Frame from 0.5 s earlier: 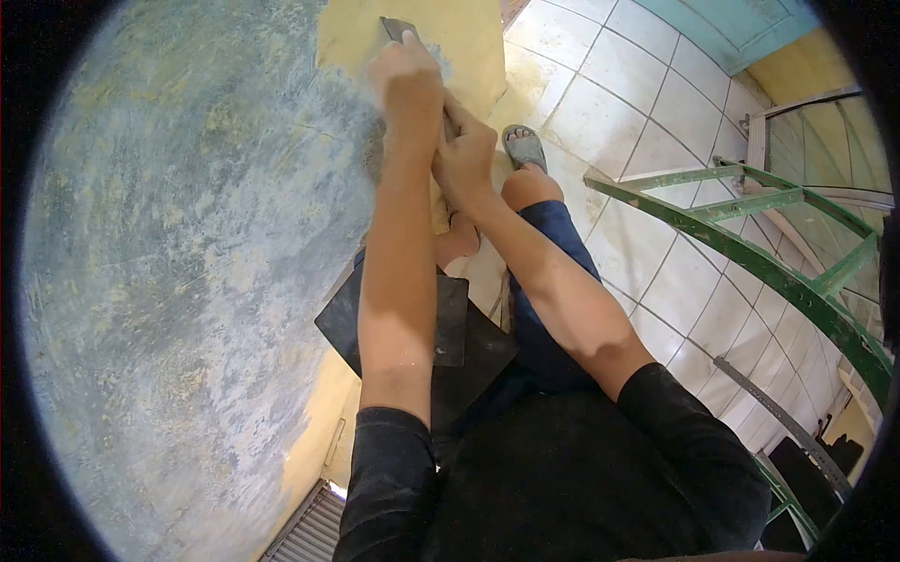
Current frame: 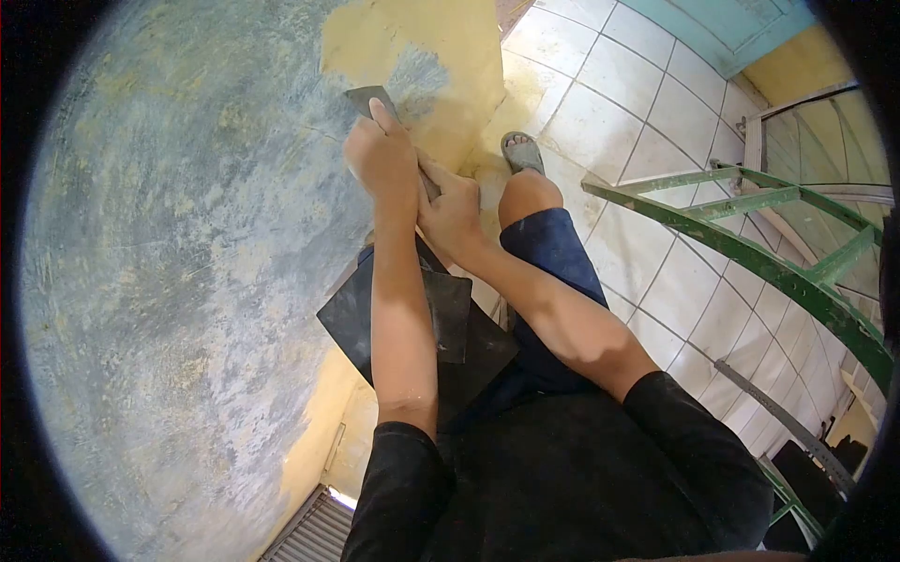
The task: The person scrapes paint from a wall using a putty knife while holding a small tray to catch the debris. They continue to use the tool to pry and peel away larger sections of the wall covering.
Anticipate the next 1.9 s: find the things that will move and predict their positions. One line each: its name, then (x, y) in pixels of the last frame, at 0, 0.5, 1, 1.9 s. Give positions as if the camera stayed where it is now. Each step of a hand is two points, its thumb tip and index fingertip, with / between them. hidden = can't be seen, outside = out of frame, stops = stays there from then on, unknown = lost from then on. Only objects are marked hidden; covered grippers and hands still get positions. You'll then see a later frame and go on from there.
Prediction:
metal putty knife: (394, 135) (398, 101) (399, 124) (415, 61)
left hand: (380, 101)/(384, 133) (392, 65)/(388, 97) (390, 92)/(391, 120) (412, 34)/(405, 64)
right hand: (411, 175)/(416, 147) (409, 145)/(417, 120) (420, 164)/(424, 138) (427, 105)/(433, 86)

